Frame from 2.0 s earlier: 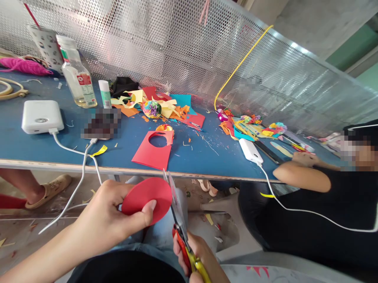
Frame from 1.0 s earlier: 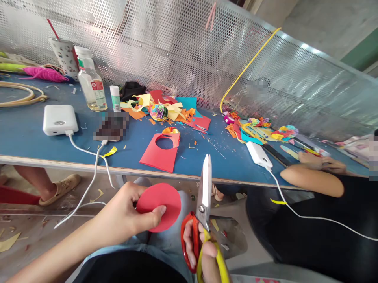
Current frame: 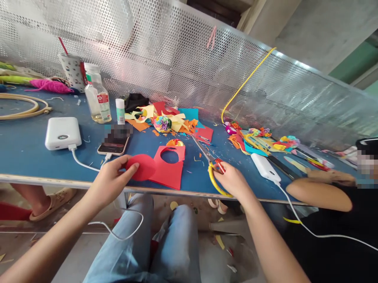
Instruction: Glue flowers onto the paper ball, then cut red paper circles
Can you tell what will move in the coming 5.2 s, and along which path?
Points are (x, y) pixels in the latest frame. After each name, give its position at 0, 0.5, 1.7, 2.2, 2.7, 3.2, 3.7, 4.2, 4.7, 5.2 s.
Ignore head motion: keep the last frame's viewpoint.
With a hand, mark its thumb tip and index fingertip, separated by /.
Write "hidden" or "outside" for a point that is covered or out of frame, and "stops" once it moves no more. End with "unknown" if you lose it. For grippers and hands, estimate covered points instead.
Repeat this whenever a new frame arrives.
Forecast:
red paper sheet with round holes: (168, 167) (168, 167) (188, 123) (205, 149) (216, 156) (203, 187) (178, 177) (161, 172) (172, 161) (169, 162)
left hand: (140, 165)/(134, 173) (137, 160)/(131, 167) (142, 160)/(140, 155) (182, 176)/(190, 155) (189, 184)/(196, 161) (171, 177)/(175, 168) (162, 177)/(155, 170) (163, 192)/(158, 189) (132, 169)/(113, 157) (182, 199)/(184, 179)
right hand: (212, 169)/(215, 171) (210, 164)/(217, 170) (208, 110)/(208, 115) (238, 129)/(234, 139) (255, 130)/(250, 143) (215, 151)/(208, 163) (178, 200)/(176, 188) (182, 196)/(176, 195) (195, 178)/(184, 175) (208, 169)/(200, 168)

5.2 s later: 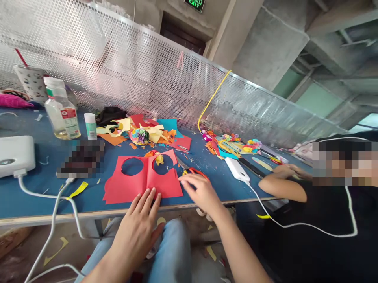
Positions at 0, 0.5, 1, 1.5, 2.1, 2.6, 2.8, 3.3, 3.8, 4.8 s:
red paper sheet with round holes: (145, 178) (143, 180) (143, 180) (143, 180) (143, 180) (143, 180) (143, 180) (143, 180) (146, 180) (142, 168)
blue and silver drawing compass: (182, 148) (185, 152) (167, 162) (151, 174) (148, 173) (154, 172) (156, 176) (159, 167) (186, 165) (162, 178)
left hand: (160, 218)/(162, 195) (152, 219)/(160, 199) (158, 221)/(161, 201) (155, 225)/(161, 203) (156, 226)/(161, 202) (158, 224)/(161, 202) (159, 224)/(161, 203) (162, 213)/(159, 194) (142, 192)/(141, 189) (164, 229)/(165, 207)
right hand: (184, 181)/(177, 181) (190, 151)/(191, 150) (191, 158)/(179, 157) (168, 171)/(161, 171) (161, 168)/(154, 169) (165, 164)/(162, 166) (169, 171)/(166, 172) (175, 161)/(169, 162) (205, 162)/(201, 161) (180, 170)/(171, 174)

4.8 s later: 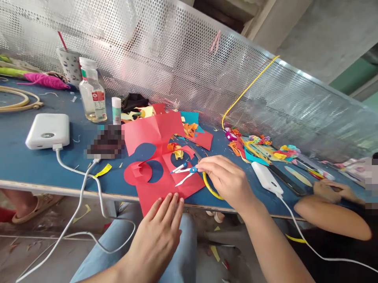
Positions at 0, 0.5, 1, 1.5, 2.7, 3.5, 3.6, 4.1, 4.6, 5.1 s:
red paper sheet with round holes: (162, 157) (166, 178) (164, 160) (163, 161) (160, 160) stops
blue and silver drawing compass: (187, 171) (184, 170) (180, 169) (180, 166) (186, 174) (168, 184) (166, 179) (178, 170) (167, 167) (166, 183)
left hand: (181, 224)/(184, 202) (174, 218)/(176, 200) (161, 151)/(166, 139) (158, 132)/(159, 126) (192, 233)/(187, 209) (192, 234)/(192, 211) (193, 234)/(193, 210) (194, 233)/(194, 211) (196, 235)/(193, 210) (193, 233)/(193, 210)
right hand: (208, 167)/(198, 169) (200, 166)/(190, 169) (193, 162)/(188, 164) (194, 158)/(188, 160) (204, 168)/(197, 171) (166, 169)/(177, 172) (167, 164)/(178, 166) (182, 156)/(196, 163) (169, 156)/(175, 161) (188, 180)/(187, 189)

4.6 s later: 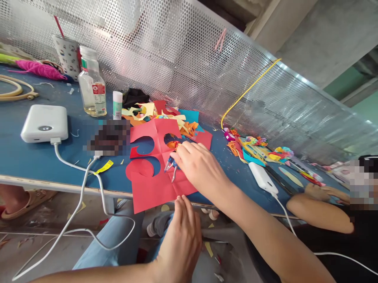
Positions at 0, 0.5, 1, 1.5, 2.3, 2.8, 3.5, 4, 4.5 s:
scissors with red and yellow handles: (212, 176) (212, 176) (212, 176) (212, 176) (212, 176) (212, 176) (212, 176) (212, 176) (237, 177)
blue and silver drawing compass: (172, 164) (174, 180) (189, 174) (182, 167) (189, 174) (173, 163) (206, 121) (206, 138) (207, 136)
left hand: (197, 232)/(194, 208) (194, 230)/(195, 208) (194, 235)/(192, 212) (198, 227)/(193, 210) (198, 226)/(191, 210) (188, 226)/(187, 213) (193, 229)/(188, 219) (153, 181)/(147, 188) (177, 170)/(159, 170)
right hand: (173, 153)/(178, 159) (193, 178)/(191, 187) (202, 163)/(201, 168) (189, 149)/(190, 155) (205, 168)/(205, 172) (178, 154)/(184, 156) (215, 121)/(214, 132) (207, 139)/(209, 139) (209, 174)/(213, 174)

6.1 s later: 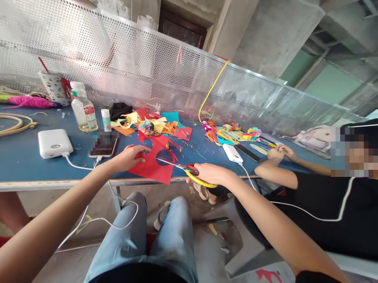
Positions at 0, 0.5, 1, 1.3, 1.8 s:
scissors with red and yellow handles: (187, 170) (182, 171) (199, 167) (197, 168) (177, 172)
red paper sheet with round holes: (154, 159) (152, 161) (154, 158) (157, 161) (159, 169)
left hand: (144, 158)/(150, 152) (145, 161)/(148, 150) (152, 179)/(161, 168) (149, 182)/(159, 172) (149, 186)/(159, 179)
right hand: (190, 178)/(194, 177) (188, 176)/(189, 180) (194, 181)/(196, 185) (193, 183)/(198, 186) (190, 184)/(193, 189)

